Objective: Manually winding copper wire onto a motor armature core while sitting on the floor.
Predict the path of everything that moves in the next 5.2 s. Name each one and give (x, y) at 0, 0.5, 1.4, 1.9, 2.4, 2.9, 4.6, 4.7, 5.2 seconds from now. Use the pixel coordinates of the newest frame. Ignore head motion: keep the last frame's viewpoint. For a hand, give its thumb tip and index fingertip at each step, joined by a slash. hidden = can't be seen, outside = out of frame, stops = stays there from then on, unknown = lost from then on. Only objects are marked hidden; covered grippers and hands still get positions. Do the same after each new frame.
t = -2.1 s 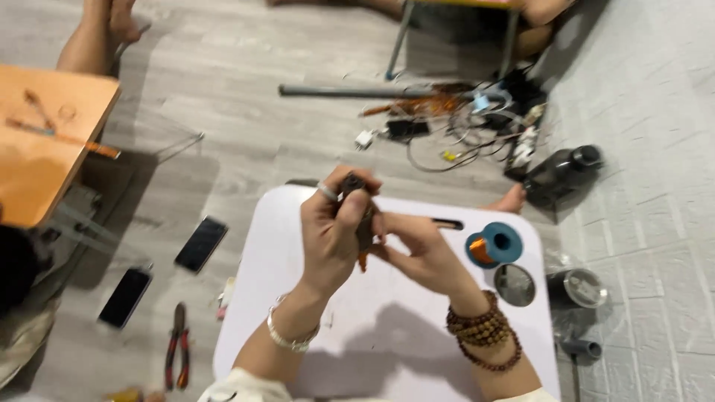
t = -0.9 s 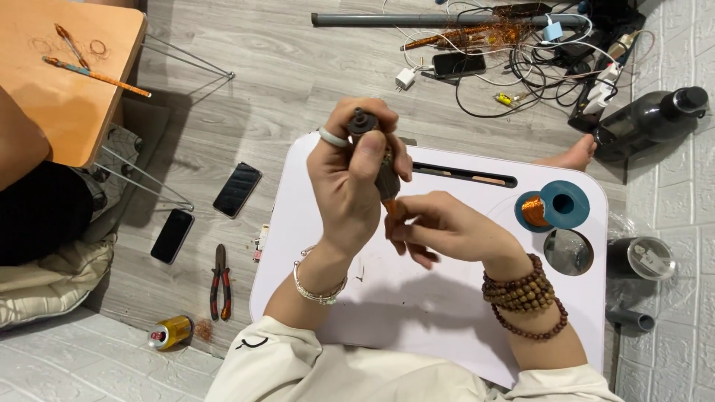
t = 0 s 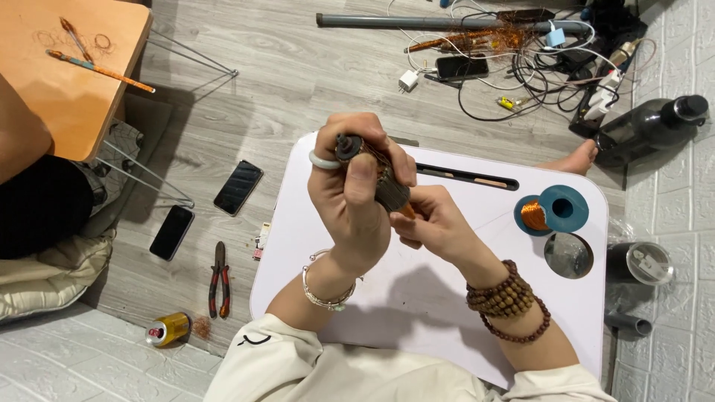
dark motor armature with orange shaft tip: (384, 182) (416, 178) (425, 148) (437, 168) (436, 164) (443, 154) (457, 171) (456, 170) (470, 160)
left hand: (368, 153)/(377, 136) (412, 141)/(426, 129) (447, 124)/(464, 116) (437, 130)/(472, 118) (434, 129)/(465, 98) (433, 185)/(459, 82) (469, 180)/(496, 120) (468, 180)/(494, 124) (480, 176)/(502, 140)
right hand: (393, 220)/(393, 223) (451, 176)/(451, 169) (436, 213)/(421, 210) (443, 210)/(430, 209) (444, 202)/(434, 192) (455, 193)/(447, 189) (488, 153)/(489, 153) (488, 153)/(490, 154) unknown

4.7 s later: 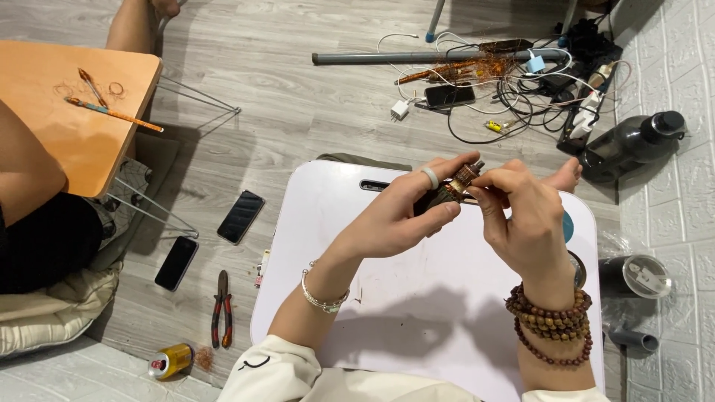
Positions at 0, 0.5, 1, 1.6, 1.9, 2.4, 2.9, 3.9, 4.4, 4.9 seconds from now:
dark motor armature with orange shaft tip: (442, 195) (456, 186) (443, 189) (435, 198) (434, 199) (431, 202) (432, 207) (406, 204) (339, 192) (307, 214)
blue spool of copper wire: (566, 227) (566, 227) (566, 227) (566, 227) (566, 227) (566, 227) (566, 227) (566, 227) (538, 232) (553, 246)
thin copper wire strand: hidden hidden hidden hidden hidden hidden hidden (495, 193) (442, 211) (428, 224)
left hand: (453, 204)/(473, 154) (465, 201)/(484, 168) (462, 201)/(474, 187) (455, 201)/(466, 186) (456, 201)/(467, 192) (454, 204)/(461, 203) (454, 210)/(459, 205) (427, 213)/(432, 205) (359, 196)/(364, 199) (325, 217)/(331, 220)

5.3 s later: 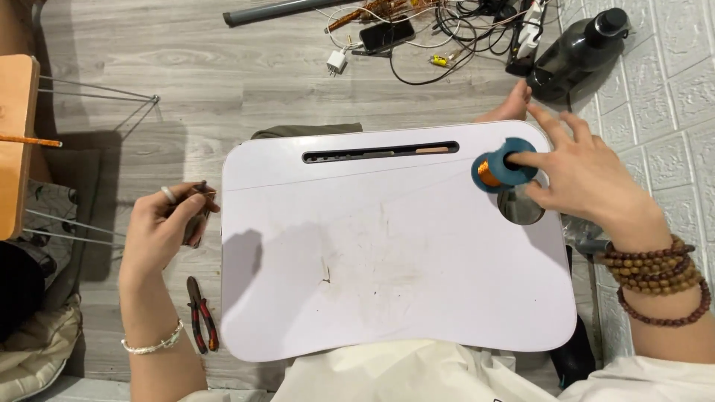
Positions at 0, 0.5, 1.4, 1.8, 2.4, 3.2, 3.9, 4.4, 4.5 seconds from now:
dark motor armature with orange shaft tip: (194, 212) (220, 226) (340, 253) (346, 248) (342, 241) (339, 245) (340, 244) (345, 236) (343, 230)
blue spool of copper wire: (502, 166) (524, 139) (515, 143) stops
thin copper wire strand: (346, 175) (368, 192) (374, 228) (393, 227) (405, 223) (405, 225) (403, 249) (410, 278) (406, 296)
left hand: (201, 200)/(212, 194) (246, 225)/(255, 213) (360, 261)/(367, 246) (368, 256)/(373, 242) (366, 254)/(375, 234) (362, 256)/(372, 242) (366, 254)/(373, 241) (368, 243)/(377, 229) (370, 233)/(379, 222)
right hand: (529, 189)/(516, 157) (530, 161)/(545, 134) (381, 226)/(376, 219) (403, 229)/(403, 222) (425, 219)/(427, 212) (425, 219)/(428, 211) (433, 255)/(429, 247) (447, 287)/(441, 281) (450, 308)/(441, 300)

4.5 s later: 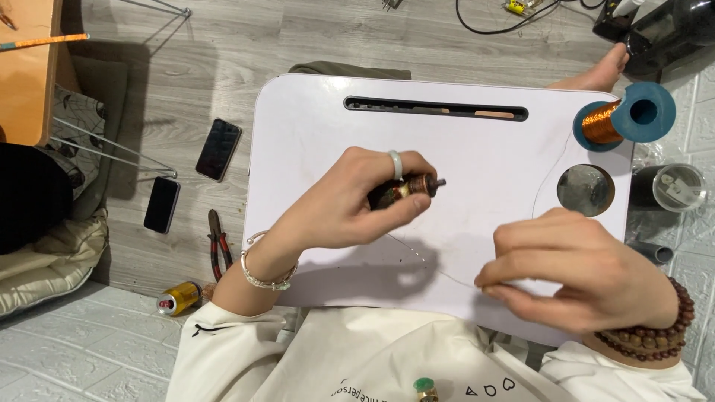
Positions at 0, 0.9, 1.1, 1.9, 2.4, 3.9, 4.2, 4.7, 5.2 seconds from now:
dark motor armature with orange shaft tip: (392, 193) (391, 139) (396, 151) (385, 141) (397, 143) (422, 155) (425, 169) (420, 181) (419, 179)
thin copper wire strand: (452, 277) (463, 237) (449, 170) (511, 192) hidden hidden hidden hidden hidden
left hand: (424, 202)/(435, 190) (397, 108)/(416, 99) (427, 150)/(440, 129) (379, 104)/(380, 79) (391, 116)/(387, 87) (451, 162)/(466, 122) (452, 185)/(458, 165) (444, 198)/(464, 163) (442, 191)/(461, 160)
right hand: (498, 297)/(490, 287) (475, 253)/(470, 239) (499, 214)/(492, 169) (407, 204)/(405, 196) (396, 177)/(419, 109) (467, 149)/(465, 109) (469, 176)/(459, 141) (463, 184)/(461, 145) (458, 185)/(459, 147)

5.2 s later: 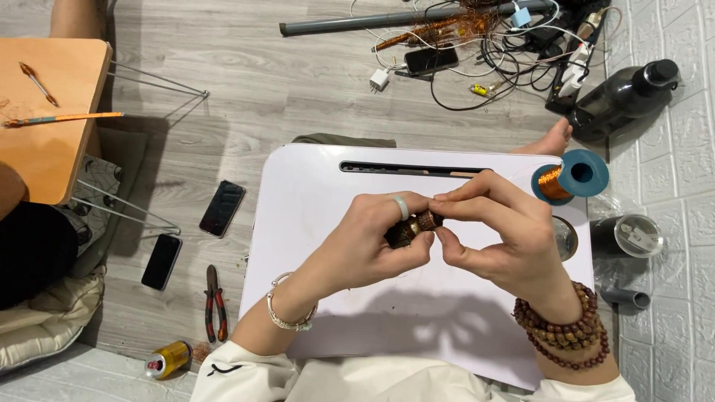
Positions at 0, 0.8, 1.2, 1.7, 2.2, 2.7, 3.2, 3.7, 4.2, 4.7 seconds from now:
dark motor armature with orange shaft tip: (406, 231) (401, 230) (402, 224) (410, 204) (396, 196) (381, 184) (374, 172) (408, 188) (407, 202) (405, 207)
thin copper wire strand: hidden hidden hidden (419, 247) (410, 258) (392, 228) (385, 229) (403, 252) (418, 257) (406, 255)
left hand: (424, 241)/(438, 216) (418, 236)/(435, 218) (421, 228)/(429, 226) (422, 207)/(440, 197) (394, 173)/(420, 171) (376, 160)/(404, 158) (368, 146)/(394, 139) (416, 182)/(433, 177) (422, 213)/(433, 199) (421, 211)/(428, 200)
right hand: (438, 237)/(436, 207) (435, 238)/(436, 210) (436, 231)/(436, 204) (435, 209)/(436, 186) (433, 194)/(422, 164) (407, 233)/(401, 234) (405, 245)/(391, 245) (421, 262)/(408, 267) (441, 258)/(430, 243) (442, 232)/(438, 213)

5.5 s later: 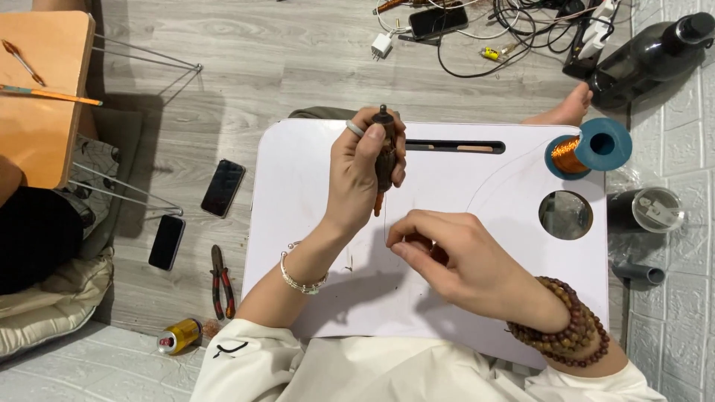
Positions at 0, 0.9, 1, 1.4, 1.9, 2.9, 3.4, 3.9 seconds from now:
dark motor armature with orange shaft tip: (384, 162) (349, 162) (350, 161) (357, 166) (354, 162) (343, 156) (355, 160) (361, 158)
thin copper wire strand: (385, 232) (393, 202) (394, 191) hidden hidden hidden (389, 172) (408, 186)
left hand: (378, 127)/(399, 130) (330, 132)/(352, 119) (332, 132)/(350, 117) (338, 141)/(355, 125) (340, 138)/(354, 121) (336, 139)/(339, 89) (359, 142)/(365, 94) (378, 150)/(376, 102)
right hand: (401, 253)/(394, 250) (415, 212)/(411, 197) (408, 215)/(402, 174) (368, 204)/(389, 174) (371, 194)/(385, 157) (379, 196)/(364, 162) (388, 177)/(386, 177) (394, 191)/(397, 175)

